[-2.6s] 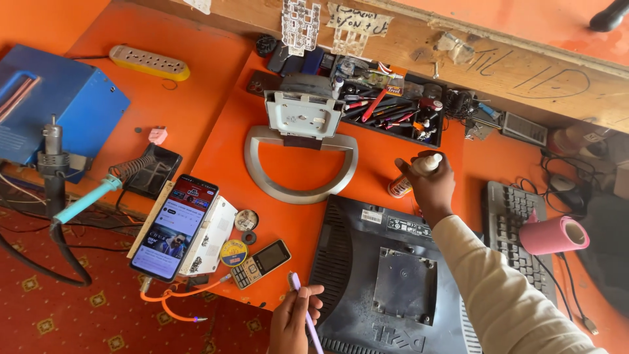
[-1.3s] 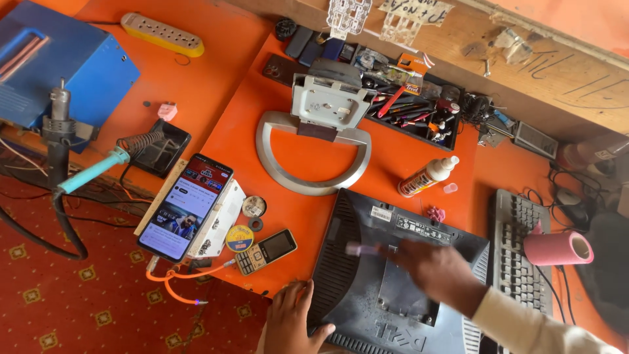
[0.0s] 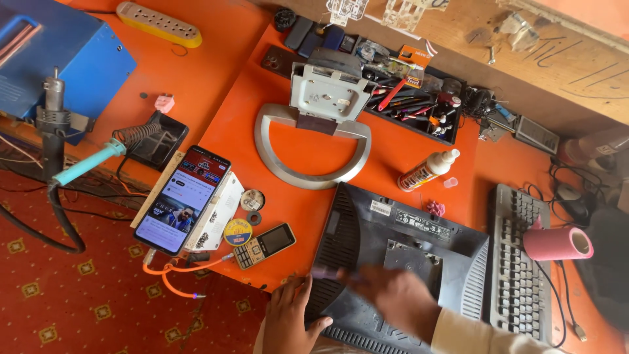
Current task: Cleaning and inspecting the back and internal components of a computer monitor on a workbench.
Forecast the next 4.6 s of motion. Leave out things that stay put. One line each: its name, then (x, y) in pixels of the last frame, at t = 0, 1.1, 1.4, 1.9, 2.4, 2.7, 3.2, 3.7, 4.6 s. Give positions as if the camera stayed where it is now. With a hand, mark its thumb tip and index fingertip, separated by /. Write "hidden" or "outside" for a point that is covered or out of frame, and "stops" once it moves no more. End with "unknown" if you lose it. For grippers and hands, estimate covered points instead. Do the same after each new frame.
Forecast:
purple toothbrush: (346, 276) (384, 269) (407, 259) (385, 319) (386, 327) (340, 305) (308, 288) (305, 289) (313, 294)
small pink cloth wad: (434, 208) (434, 208) (434, 208) (434, 208) (434, 208) (434, 208) (441, 201) (420, 220) (363, 270)
left hand: (331, 322)/(308, 271) (331, 319)/(308, 272) (331, 319)/(307, 271) (328, 319)/(305, 272) (328, 317)/(307, 271) (346, 300)/(352, 292) (318, 293)/(329, 305) (325, 294)/(320, 295) (333, 297)/(333, 288)
right hand: (376, 290)/(343, 272) (419, 281)/(384, 263) (432, 279)/(411, 253) (416, 349)/(388, 316) (414, 353)/(388, 323) (372, 337)/(370, 312) (432, 200)/(449, 201) (382, 275)/(377, 268) (372, 273)/(372, 267)

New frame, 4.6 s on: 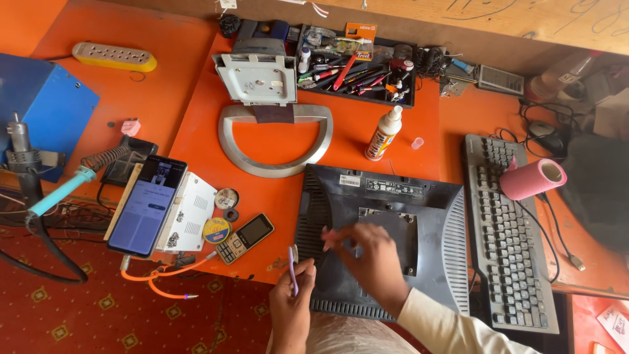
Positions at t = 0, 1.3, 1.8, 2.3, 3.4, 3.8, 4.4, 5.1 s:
white spray bottle with orange label: (383, 135) (399, 134) (388, 305) (384, 310) (443, 259) (457, 267) (466, 270) (469, 278)
purple toothbrush: (293, 272) (308, 190) (310, 216) (298, 227) (332, 253) (319, 309) (356, 211) (391, 226)
small pink cloth wad: (329, 238) (316, 186) (320, 215) (309, 223) (354, 242) (347, 294) (377, 202) (412, 211)
left hand: (311, 271)/(312, 264) (317, 193)/(312, 183) (322, 216)/(317, 205) (313, 227)/(306, 219) (349, 247)/(356, 244) (344, 301)/(351, 293) (370, 204)/(373, 201) (408, 216)/(410, 214)
right hand: (338, 239)/(336, 233) (377, 123)/(390, 126) (367, 273)/(395, 305) (353, 300)/(387, 325) (415, 251)/(429, 259) (430, 257)/(444, 267) (440, 262)/(453, 272) (445, 267)/(453, 271)

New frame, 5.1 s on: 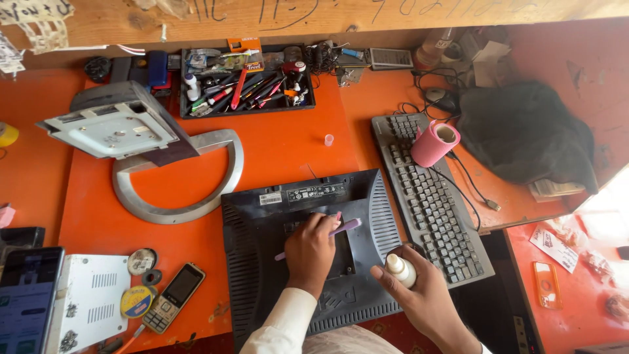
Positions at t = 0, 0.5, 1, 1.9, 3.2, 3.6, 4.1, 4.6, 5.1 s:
white spray bottle with orange label: (400, 271) (396, 257) (392, 197) (321, 201) (416, 207) (415, 210) (404, 206) (403, 207) (391, 201)
purple toothbrush: (319, 240) (323, 265) (268, 192) (236, 189) (340, 195) (339, 190) (330, 194) (330, 190) (322, 197)
small pink cloth wad: (337, 217) (344, 253) hidden hidden hidden (355, 195) (340, 198) (344, 192) (336, 200)
left hand: (334, 224)/(335, 222) (336, 259)/(344, 255) (280, 186)/(274, 185) (249, 185)/(243, 186) (352, 198)/(350, 201) (356, 193)/(351, 194) (346, 198)/(354, 190) (343, 189)/(343, 193) (331, 195)/(331, 200)
right hand: (374, 270)/(385, 268) (377, 253)/(383, 251) (359, 184)/(362, 191) (280, 202)/(319, 208) (397, 165)/(401, 198) (397, 166)/(399, 203) (388, 164)/(392, 201) (385, 164)/(386, 200) (373, 160)/(375, 195)

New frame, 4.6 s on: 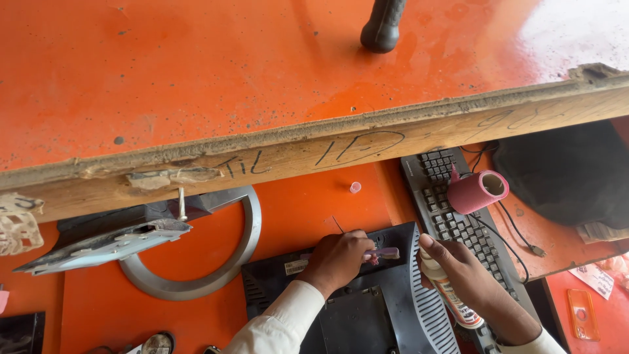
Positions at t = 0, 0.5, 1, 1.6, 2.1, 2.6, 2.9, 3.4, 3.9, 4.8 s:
white spray bottle with orange label: (448, 288) (433, 280) (421, 275) (412, 275) (417, 287) (387, 286) (381, 283) (353, 278) (385, 285) (470, 303)
purple toothbrush: (356, 255) (347, 264) (303, 260) (268, 273) (276, 275) (283, 271) (284, 268) (253, 238) (298, 266) (301, 275)
small pink cloth wad: (372, 258) (363, 268) (322, 263) (288, 274) (295, 281) (295, 271) (300, 269) (273, 230) (318, 267) (325, 265)
left hand: (372, 255)/(371, 259) (357, 261)/(358, 267) (317, 266)/(317, 265) (275, 276)/(282, 274) (284, 275)/(290, 275) (286, 271)/(293, 270) (295, 265)/(301, 261) (266, 234)/(259, 225) (312, 263)/(315, 258) (313, 268)/(315, 258)
right hand: (424, 234)/(424, 271) (409, 229)/(411, 265) (394, 225)/(399, 263) (387, 229)/(391, 262) (390, 237)/(394, 271) (350, 250)/(373, 276) (340, 243)/(352, 256) (315, 253)/(327, 260) (343, 241)/(359, 262) (435, 238)/(445, 279)

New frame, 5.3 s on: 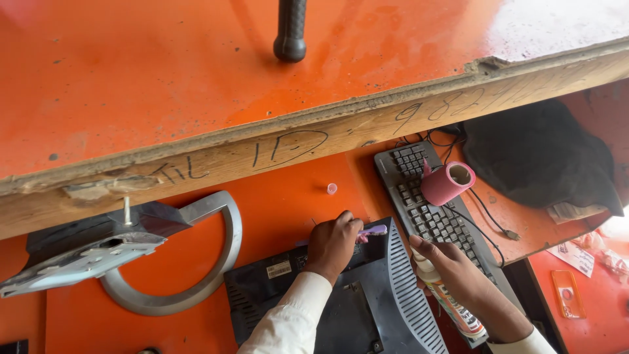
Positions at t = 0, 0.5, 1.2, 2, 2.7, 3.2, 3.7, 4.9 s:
white spray bottle with orange label: (447, 297) (393, 294) (336, 285) (324, 286) (302, 304) (298, 303) (322, 342) outside
purple toothbrush: (346, 237) (251, 281) (250, 271) (221, 274) (196, 342) outside outside outside
small pink cloth wad: (362, 237) (270, 271) (269, 265) (240, 295) (212, 323) (191, 337) (262, 336) (265, 337)
left hand: (359, 233)/(357, 234) (261, 272)/(266, 263) (268, 262)/(262, 259) (234, 264)/(235, 261) (215, 327)/(208, 323) (195, 338)/(193, 334) (256, 353)/(255, 337) outside/(263, 334)
right hand: (416, 235)/(419, 272) (355, 245)/(374, 278) (294, 251)/(322, 274) (280, 253)/(306, 271) (238, 312)/(288, 318) (221, 326)/(267, 323) (269, 313)/(305, 332) (282, 346)/outside

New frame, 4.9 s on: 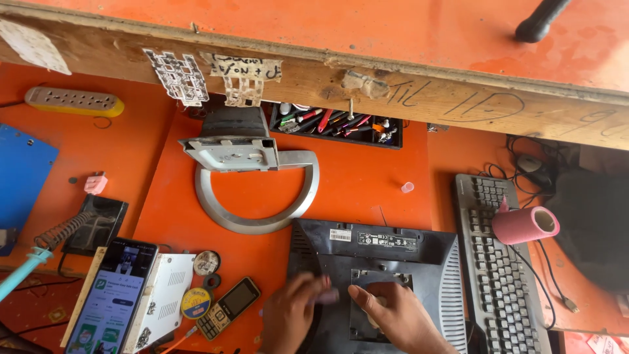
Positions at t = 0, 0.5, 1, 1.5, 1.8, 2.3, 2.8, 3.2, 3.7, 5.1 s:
white spray bottle with orange label: (376, 313) (391, 314) (410, 312) (407, 324) (412, 337) outside (449, 327) (411, 198) (388, 180) (386, 183)
purple toothbrush: (303, 303) (314, 293) (325, 255) (301, 341) (325, 298) outside (321, 251) (324, 233) (316, 236) (315, 242)
small pink cloth wad: (325, 282) (341, 277) (350, 246) (340, 346) (349, 285) outside (329, 247) hidden hidden hidden
left hand: (311, 297)/(326, 278) (326, 276)/(335, 268) (338, 251)/(343, 249) (329, 340)/(339, 331) (336, 290)/(346, 283) outside (327, 251)/(329, 243) (334, 230)/(334, 224) (332, 231)/(327, 227) (327, 236)/(324, 231)
right hand: (353, 290)/(370, 312) (371, 287)/(390, 317) (394, 284)/(413, 320) (395, 295)/(411, 330) (399, 308)/(417, 342) (401, 334)/outside (442, 293)/(433, 308) (399, 200)/(416, 183) (374, 173)/(410, 154) (186, 297)/(154, 252)

